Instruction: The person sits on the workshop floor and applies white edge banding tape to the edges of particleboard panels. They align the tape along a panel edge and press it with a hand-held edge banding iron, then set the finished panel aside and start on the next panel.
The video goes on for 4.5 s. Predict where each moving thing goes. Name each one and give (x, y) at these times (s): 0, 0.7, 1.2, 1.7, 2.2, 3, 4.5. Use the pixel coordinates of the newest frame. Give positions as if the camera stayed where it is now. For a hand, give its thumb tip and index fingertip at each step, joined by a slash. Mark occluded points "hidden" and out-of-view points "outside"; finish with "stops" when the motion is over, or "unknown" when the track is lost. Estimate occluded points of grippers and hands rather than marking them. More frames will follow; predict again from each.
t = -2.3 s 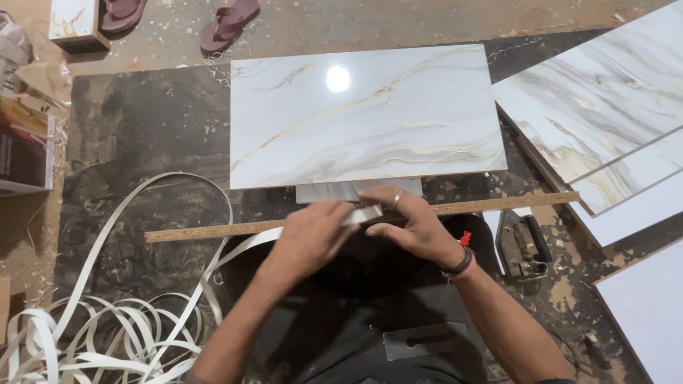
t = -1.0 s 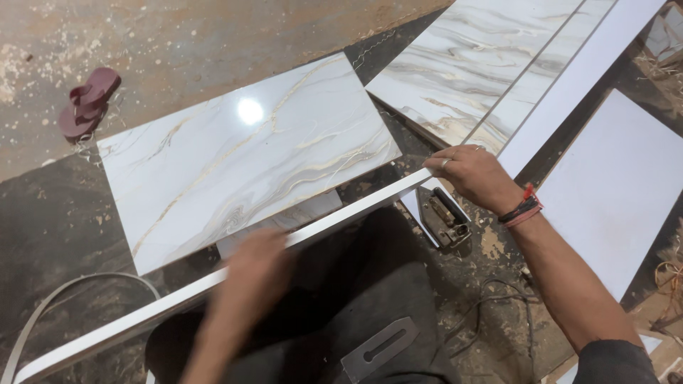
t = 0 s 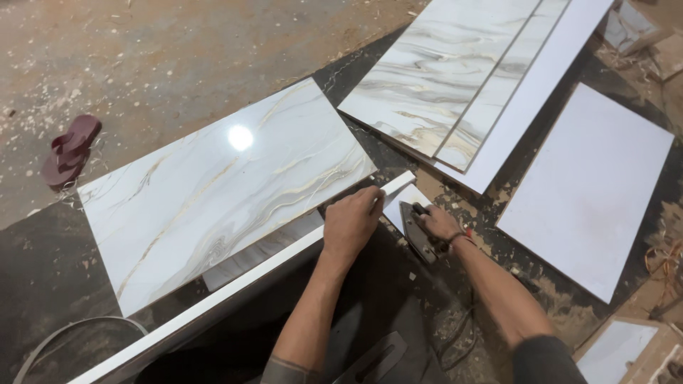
long white particleboard panel: (240, 290) (210, 309) (230, 298) (224, 303) (201, 317) (205, 312) (207, 315)
white edge banding tape: (240, 284) (207, 303) (221, 294) (164, 333) (172, 328) (223, 297) (215, 304)
metal iron with black handle: (423, 229) (430, 174) (366, 202) (290, 245) (425, 161) (306, 244) (375, 194)
left hand: (382, 197)/(377, 195) (381, 195)/(377, 194) (319, 239)/(314, 237) (248, 288)/(243, 283) (249, 290)/(243, 283) (217, 312)/(207, 300) (166, 345)/(153, 333)
right hand: (415, 207)/(420, 201) (427, 133)/(427, 140) (352, 165)/(358, 162) (269, 216)/(280, 205) (412, 128)/(417, 126) (286, 228)/(291, 213) (372, 164)/(367, 155)

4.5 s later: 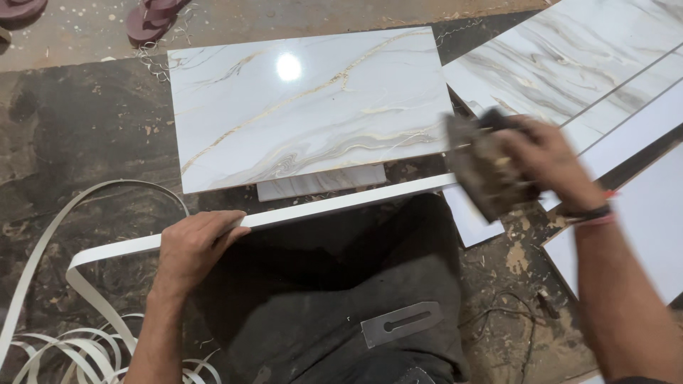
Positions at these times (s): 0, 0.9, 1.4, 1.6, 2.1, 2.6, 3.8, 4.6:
long white particleboard panel: (304, 218) (329, 224) (278, 235) (278, 235) (278, 235) (278, 235) (282, 241) (249, 250)
white edge banding tape: (299, 211) (194, 232) (102, 240) (112, 233) (117, 232) (117, 224) (130, 227) (239, 212)
metal iron with black handle: (489, 167) (199, 244) (9, 306) outside outside outside (11, 308) (235, 237)
left hand: (246, 229)/(238, 214) (171, 244)/(160, 233) (89, 246)/(94, 235) (101, 237)/(109, 232) (112, 231)/(125, 232) (104, 217)/(104, 222) (148, 238)/(131, 215) (65, 259)/(107, 225)
right hand: (502, 136)/(494, 125) (208, 195)/(217, 190) (68, 218)/(87, 217) (61, 215)/(81, 213) (59, 214)/(81, 213) (59, 218)/(77, 212) (64, 216)/(89, 202) (257, 183)/(266, 177)

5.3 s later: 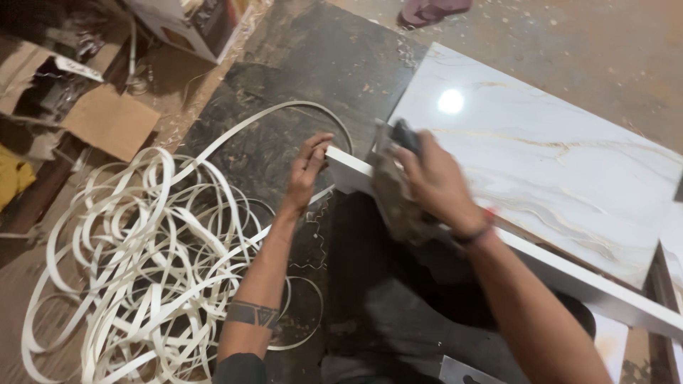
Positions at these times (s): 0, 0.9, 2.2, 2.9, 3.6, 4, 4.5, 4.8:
long white particleboard panel: (507, 254) (500, 247) (577, 266) (535, 253) (522, 238) (470, 231) (495, 243) (541, 264)
white edge banding tape: (507, 237) (429, 224) (529, 261) (513, 243) (479, 232) (477, 230) (498, 241) (539, 258)
metal iron with black handle: (408, 190) outside (600, 367) stops
flat slotted metal blade: (470, 373) (470, 373) (470, 373) (470, 373) (470, 373) (470, 373) (442, 362) (489, 347)
left hand: (319, 151)/(328, 138) (315, 140)/(318, 142) (374, 150)/(366, 136) (389, 199)/(405, 157) (343, 183)/(356, 141) (581, 324)/(623, 281) (649, 329)/outside outside
right hand: (400, 150)/(412, 146) outside (600, 263)/(593, 262) unknown

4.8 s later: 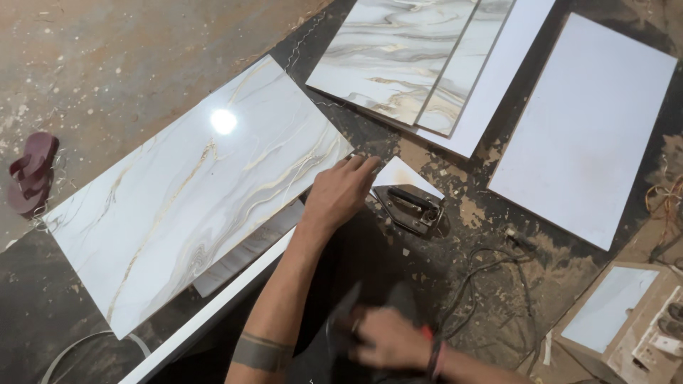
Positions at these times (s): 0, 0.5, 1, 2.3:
long white particleboard panel: (235, 293) (232, 300) (223, 301) (215, 318)
white edge banding tape: (235, 286) (232, 295) (223, 297) (214, 314)
flat slotted metal blade: (344, 318) (404, 207) (411, 206) (424, 200)
right hand: (359, 346)/(344, 319) (406, 187)/(394, 173) (400, 190)/(388, 177) (405, 178)/(407, 200)

